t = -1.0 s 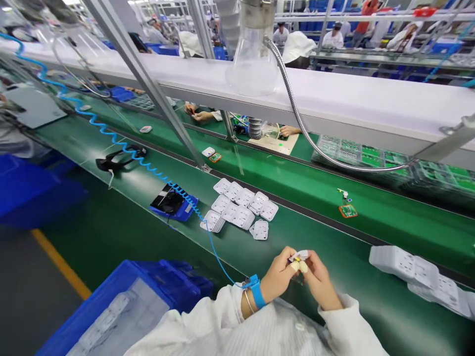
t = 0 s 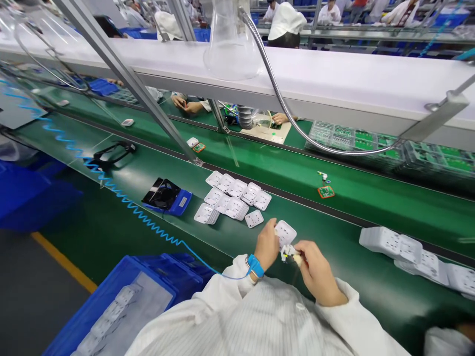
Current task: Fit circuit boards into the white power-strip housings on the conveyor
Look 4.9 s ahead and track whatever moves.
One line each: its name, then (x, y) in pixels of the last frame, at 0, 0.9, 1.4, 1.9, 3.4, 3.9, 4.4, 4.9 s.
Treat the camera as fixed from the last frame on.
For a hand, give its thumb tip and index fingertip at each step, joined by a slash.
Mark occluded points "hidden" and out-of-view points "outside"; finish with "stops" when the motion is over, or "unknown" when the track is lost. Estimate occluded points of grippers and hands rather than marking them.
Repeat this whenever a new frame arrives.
orange-edged circuit board with wired connector: (292, 256) (317, 226) (292, 196) (306, 193) hidden hidden hidden hidden
white square socket housing: (285, 233) (286, 242) (270, 228) (286, 220) (297, 270) (296, 279) (294, 280) (296, 268)
orange-edged circuit board with wired connector: (326, 192) (326, 192) (306, 177) hidden (314, 239) stops
left hand: (272, 236)/(276, 221) (281, 237)/(283, 231) (266, 230)/(267, 225) (283, 220)/(285, 216) (293, 246)/(298, 241) (293, 249)/(298, 244) (287, 250)/(295, 242) (286, 243)/(294, 233)
right hand: (304, 258)/(295, 252) (311, 205)/(314, 198) (300, 188)/(308, 182) unknown

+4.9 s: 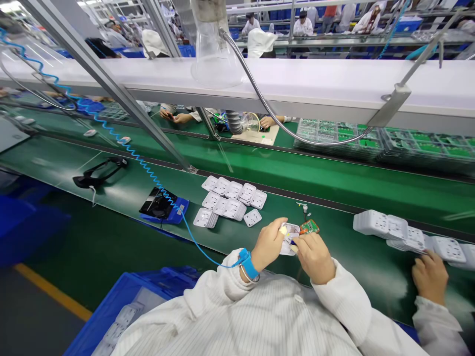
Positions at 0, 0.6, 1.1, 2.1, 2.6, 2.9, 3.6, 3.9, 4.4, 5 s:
orange-edged circuit board with wired connector: hidden hidden (310, 208) (248, 165) stops
white square socket housing: (289, 239) (305, 220) (301, 189) (248, 153) stops
orange-edged circuit board with wired connector: (310, 227) (310, 227) (311, 226) (314, 224) (317, 208) (323, 213) (317, 233) (307, 232) stops
left hand: (282, 229)/(288, 220) (287, 227)/(296, 221) (282, 227)/(282, 221) (303, 214)/(305, 212) (320, 212)/(320, 212) (320, 218)/(322, 215) (311, 232)/(316, 232) (301, 236)/(305, 235) (298, 233)/(301, 238) (306, 222)/(303, 222)
right hand: (293, 245)/(292, 242) (292, 241)/(292, 224) (297, 214)/(299, 216) (320, 205)/(317, 204) (318, 198)/(316, 198) (323, 199)/(321, 200) (325, 227)/(318, 230) (316, 232)/(309, 233) (313, 232)/(305, 234) (310, 220)/(306, 213)

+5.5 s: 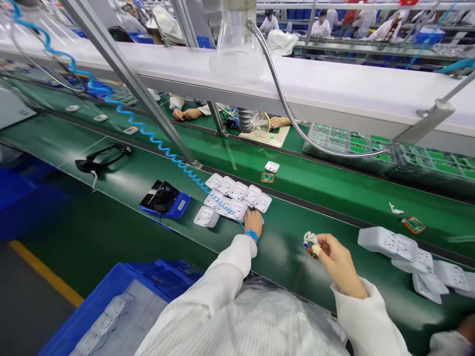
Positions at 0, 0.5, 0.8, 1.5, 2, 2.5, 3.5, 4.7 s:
orange-edged circuit board with wired connector: (312, 250) (307, 264) (310, 256) (317, 232) hidden hidden hidden (312, 272)
white square socket housing: (256, 217) (276, 234) (300, 247) (305, 243) (308, 248) (308, 250) (309, 247) (301, 243)
left hand: (257, 216)/(259, 215) (269, 231)/(272, 227) (292, 245)/(300, 228) (302, 230)/(305, 229) (302, 235)/(306, 235) (301, 237)/(305, 236) (302, 235)/(306, 229) (292, 241)/(303, 235)
right hand: (314, 246)/(313, 240) (314, 251)/(305, 245) (316, 247)/(305, 238) (309, 246)/(304, 245) (312, 249)/(307, 251) (310, 249)/(308, 256) (317, 255)/(313, 250) (304, 251)/(301, 239)

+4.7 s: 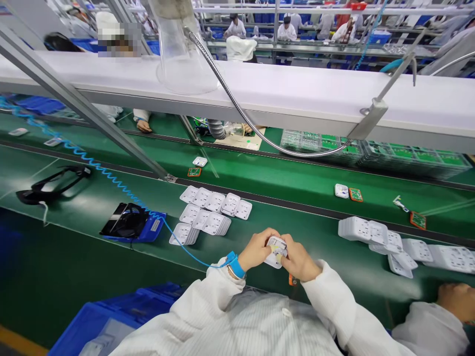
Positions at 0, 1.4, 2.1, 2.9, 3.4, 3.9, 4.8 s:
orange-edged circuit board with wired connector: (292, 278) (285, 175) stops
white square socket housing: (276, 251) (292, 170) stops
orange-edged circuit board with wired connector: (419, 221) (419, 221) (374, 197) (354, 178) (313, 266) (272, 310) outside
left hand: (269, 249)/(280, 240) (261, 257)/(261, 247) (281, 267)/(283, 259) (295, 262)/(296, 253) (289, 241)/(293, 259) (289, 267)/(295, 262) (289, 276)/(292, 282)
right hand: (284, 257)/(279, 245) (287, 189)/(295, 184) (366, 186)/(366, 188) (355, 181)/(354, 179) (308, 234)/(303, 236) (303, 274)/(298, 277) (306, 277)/(294, 278)

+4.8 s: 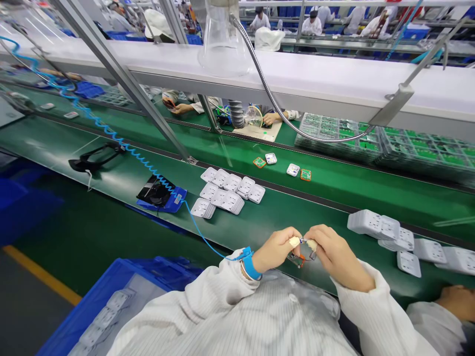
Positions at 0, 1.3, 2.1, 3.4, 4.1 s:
orange-edged circuit board with wired connector: (296, 259) (284, 214) (278, 220) hidden hidden
white square socket housing: (230, 201) (227, 198) (280, 220) (286, 222) (286, 223)
left hand: (300, 239)/(302, 246) (225, 194)/(228, 192) (274, 220)/(280, 207) (281, 213)/(288, 209) (281, 215)/(287, 211)
right hand: (315, 242)/(304, 243) (297, 208)/(299, 201) (292, 217)/(286, 214) (289, 223)/(286, 226) (290, 225)/(285, 229)

